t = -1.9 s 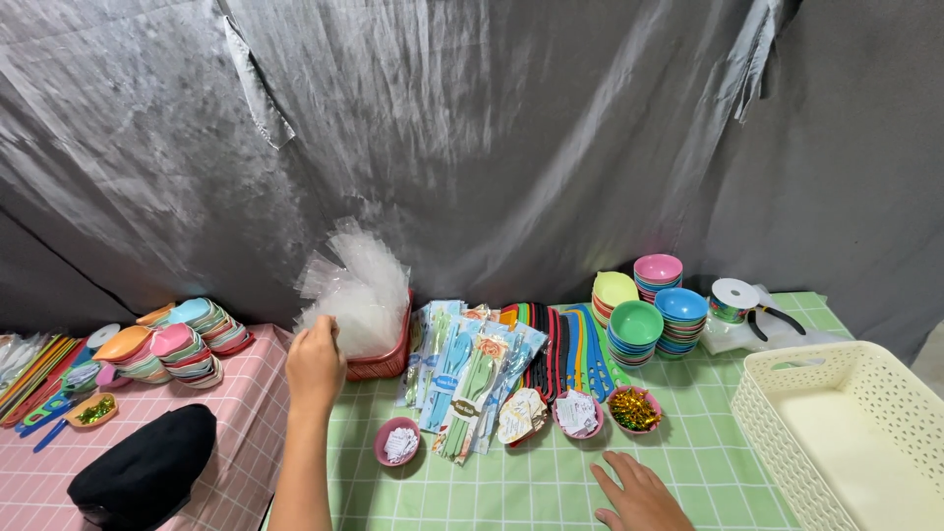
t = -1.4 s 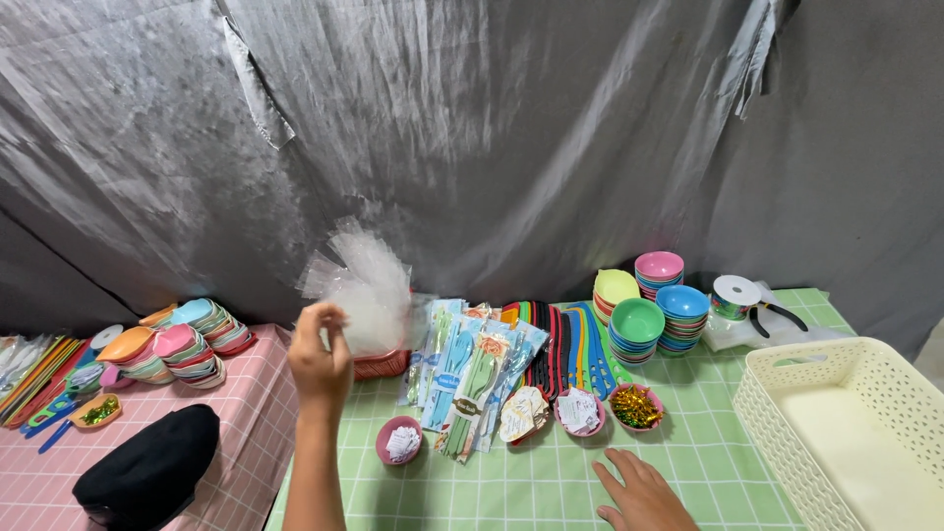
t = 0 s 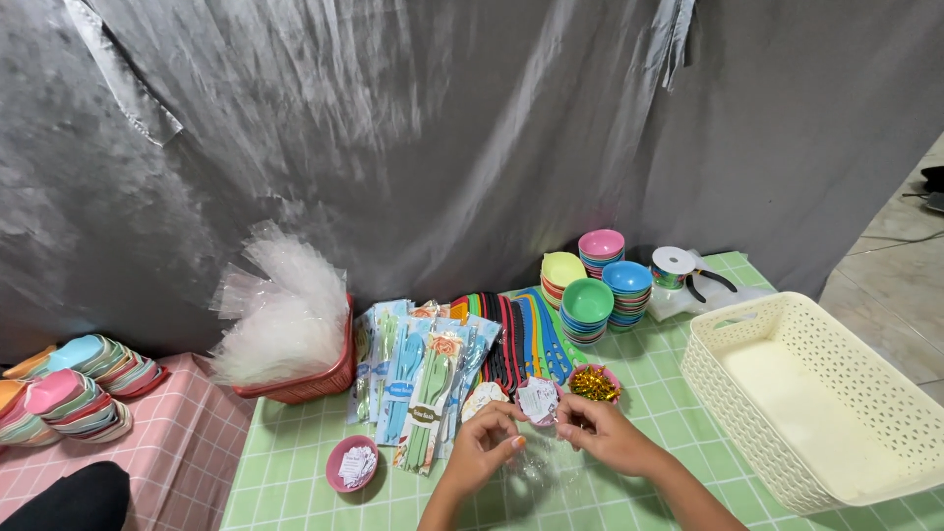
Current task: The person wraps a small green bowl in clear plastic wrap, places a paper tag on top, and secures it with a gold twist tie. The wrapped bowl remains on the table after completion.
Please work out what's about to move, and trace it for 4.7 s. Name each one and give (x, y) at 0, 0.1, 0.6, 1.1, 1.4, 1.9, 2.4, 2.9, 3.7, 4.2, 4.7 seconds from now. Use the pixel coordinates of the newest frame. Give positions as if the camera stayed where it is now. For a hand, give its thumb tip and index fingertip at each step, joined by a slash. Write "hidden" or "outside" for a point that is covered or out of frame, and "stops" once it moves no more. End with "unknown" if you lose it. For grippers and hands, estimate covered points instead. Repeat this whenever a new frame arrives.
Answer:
clear plastic bag: (543, 465) (543, 469) (540, 483) (567, 491) (569, 489) (569, 474) (557, 460) (559, 472) (562, 473) (559, 483) (550, 488)
small green bowl: (587, 299) (587, 299) (587, 299) (587, 299) (587, 299) (587, 300) (586, 303) (569, 371) (533, 405) (530, 410) (533, 414)
left hand: (525, 437)/(518, 442) (524, 438)/(520, 437) (528, 432)/(524, 436) (557, 460)/(553, 458) (557, 459)/(556, 453) (555, 453)/(551, 447) (542, 439)/(547, 438) (539, 434)/(546, 426) (543, 441)/(552, 433) (543, 436)/(544, 422) (536, 429)/(529, 410)
right hand: (555, 429)/(566, 435) (556, 424)/(562, 433) (555, 429)/(571, 436) (604, 378)/(597, 373) (633, 314)/(633, 318) (607, 295)/(625, 292) (619, 294)/(625, 295) (599, 346)/(603, 345) (576, 399)/(585, 402) (569, 407)/(577, 406) (566, 403)/(557, 386)

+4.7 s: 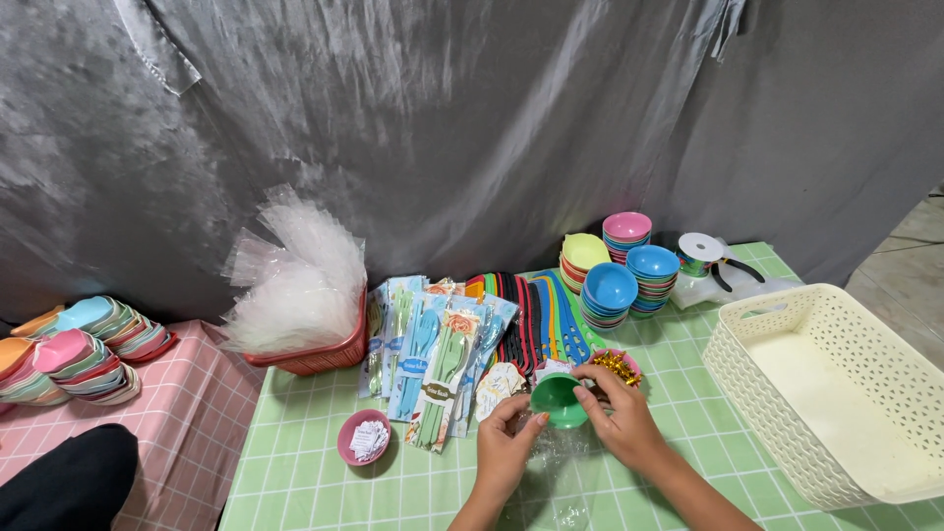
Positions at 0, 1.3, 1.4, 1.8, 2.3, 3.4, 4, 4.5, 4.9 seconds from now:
clear plastic bag: (558, 475) (560, 468) (551, 482) (493, 492) (499, 499) (519, 451) (542, 446) stops
small green bowl: (561, 400) (555, 429) (548, 445) (506, 455) (516, 467) (524, 399) (540, 401) (539, 392) (537, 391)
heart-shaped paper tag: hidden hidden hidden hidden hidden (532, 343) (534, 376) (531, 385) (530, 386)
left hand: (545, 417)/(539, 397) (544, 440)/(538, 400) (536, 453)/(537, 414) (490, 459)/(499, 419) (500, 470)/(511, 429) (511, 404)/(507, 369) (528, 406)/(519, 374) stops
right hand: (578, 392)/(569, 374) (567, 409)/(548, 388) (562, 412)/(544, 392) (538, 400)/(524, 393) (492, 408)/(495, 394) (548, 337)/(545, 328) (549, 373)/(546, 368) stops

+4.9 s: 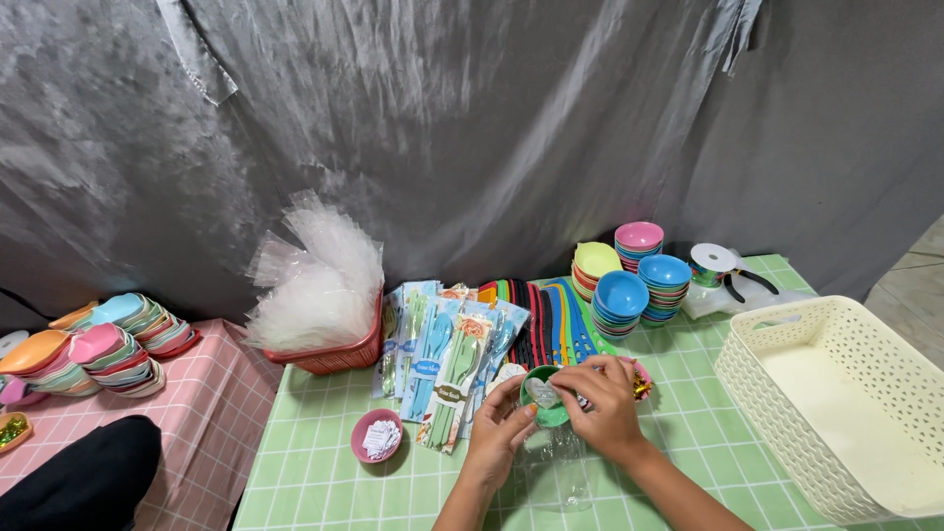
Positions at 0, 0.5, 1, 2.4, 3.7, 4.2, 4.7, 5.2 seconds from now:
clear plastic bag: (555, 453) (554, 453) (552, 454) (558, 456) (547, 457) (542, 455) (539, 453) (539, 439)
small green bowl: (549, 398) (549, 397) (549, 408) (551, 430) (544, 458) (542, 463) (539, 467) (540, 455)
heart-shaped paper tag: (541, 392) (546, 391) (548, 402) (551, 423) (543, 446) (537, 449) (536, 455) (537, 441)
left hand: (536, 408)/(525, 379) (535, 409)/(524, 380) (529, 402)/(524, 375) (531, 399)/(537, 393) (530, 402)/(535, 394) (529, 401)/(533, 391) (527, 401)/(533, 395) (519, 400)/(523, 390)
right hand: (556, 384)/(552, 377) (559, 382)/(550, 359) (558, 390)/(548, 376) (562, 382)/(549, 397) (540, 418)/(551, 412) (543, 411)/(535, 394) (543, 417)/(541, 403) (567, 384)/(579, 347)

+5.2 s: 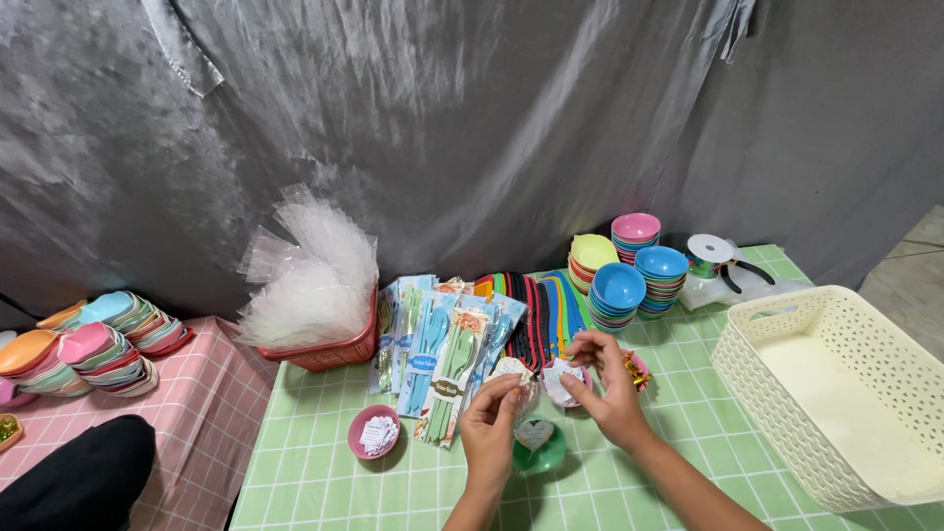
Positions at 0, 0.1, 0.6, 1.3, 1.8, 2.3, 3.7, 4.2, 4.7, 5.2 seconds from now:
clear plastic bag: (535, 431) (529, 421) (529, 417) (541, 420) (552, 410) (547, 406) (544, 400) (550, 415) (543, 419) (550, 427)
small green bowl: (537, 447) (531, 438) (528, 432) (542, 436) (553, 422) (545, 411) (544, 414) (551, 427) (543, 432) (550, 442)
heart-shaped paper tag: (534, 434) (528, 426) (526, 421) (551, 429) (559, 416) (548, 401) (544, 402) (554, 421) (546, 425) (556, 433)
left hand: (515, 393)/(519, 382) (507, 389)/(507, 374) (511, 391)/(502, 372) (523, 396)/(508, 371) (540, 401)/(538, 382) (520, 389)/(524, 379) (524, 393)/(525, 378) (536, 398)/(536, 386) (531, 397)/(528, 394) (541, 402)/(539, 398)
right hand: (564, 376)/(575, 339) (551, 387)/(552, 349) (548, 397)/(540, 374) (553, 384)/(550, 371) (564, 369)/(565, 339) (554, 384)/(544, 362) (548, 383)/(539, 377) (552, 378)/(541, 375) (549, 383)/(534, 382) (562, 374)/(552, 372)

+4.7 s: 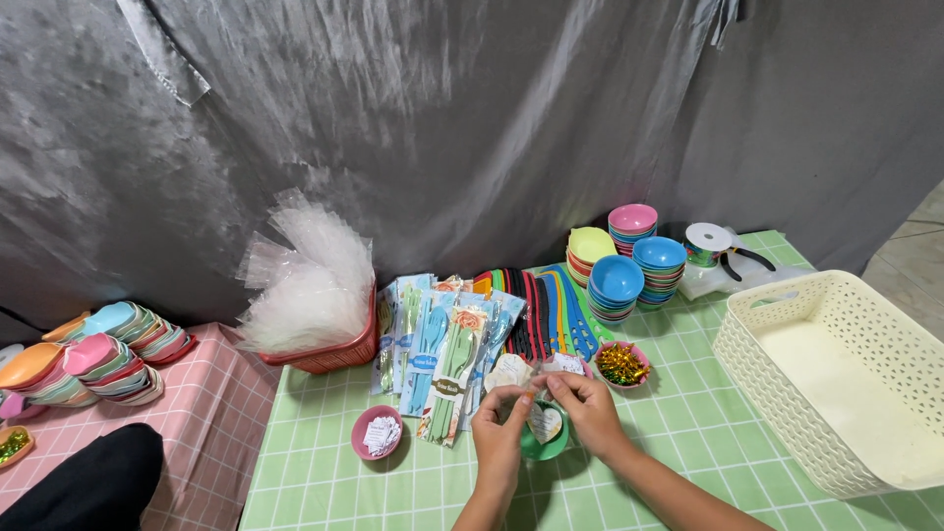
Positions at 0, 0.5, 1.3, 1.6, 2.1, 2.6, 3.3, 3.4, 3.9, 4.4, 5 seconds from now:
clear plastic bag: (543, 417) (550, 425) (543, 425) (541, 429) (537, 431) (525, 431) (539, 413) (539, 412) (532, 421) (533, 423) (537, 417)
small green bowl: (543, 431) (550, 440) (542, 441) (544, 446) (540, 447) (525, 448) (543, 430) (543, 429) (533, 441) (538, 446) (542, 438)
left hand: (530, 395)/(527, 393) (541, 400)/(539, 396) (537, 396)/(532, 393) (537, 397)/(536, 397) (529, 402)/(540, 400) (525, 386)/(522, 402) (522, 384)/(502, 355) (530, 392)/(525, 385) (525, 395)/(524, 399) (514, 392)/(515, 390) (534, 396)/(525, 380)
right hand: (548, 381)/(533, 380) (560, 372)/(550, 369) (547, 389)/(526, 389) (544, 390)/(527, 393) (539, 402)/(540, 415) (529, 415)/(529, 418) (545, 383)/(551, 404) (547, 380)/(552, 401) (538, 391)/(544, 412) (530, 402)/(539, 417) (541, 398)/(547, 412)

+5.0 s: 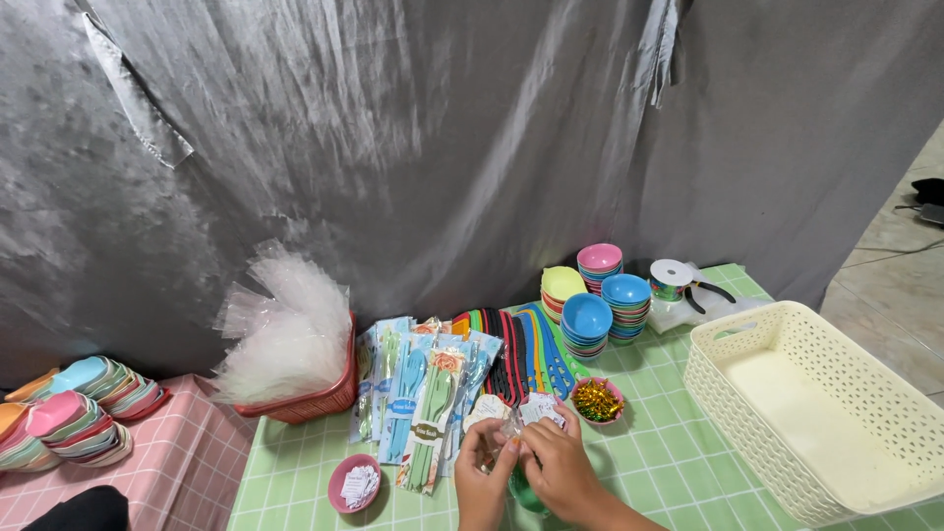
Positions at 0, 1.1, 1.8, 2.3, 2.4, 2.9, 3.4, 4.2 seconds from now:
clear plastic bag: (521, 465) (526, 472) (518, 470) (537, 478) (538, 477) (555, 511) (559, 511) (549, 495)
small green bowl: (527, 487) (539, 494) (539, 489) (539, 485) (540, 485) (560, 522) (566, 518) (553, 502)
heart-shaped paper tag: hidden hidden hidden (538, 479) (540, 483) (556, 514) (563, 515) (553, 500)
left hand: (517, 442)/(507, 426) (517, 444)/(517, 446) (511, 443)/(504, 432) (521, 441)/(533, 429) (521, 444)/(538, 438) (538, 494)/(545, 489) (543, 495)/(548, 495) (533, 471)/(537, 472)
right hand: (524, 443)/(530, 459) (523, 440)/(534, 462) (506, 469)/(524, 469) (520, 436)/(496, 428) (517, 437)/(493, 430) (515, 479)/(524, 474) (562, 393)/(560, 403) (613, 391)/(594, 382)

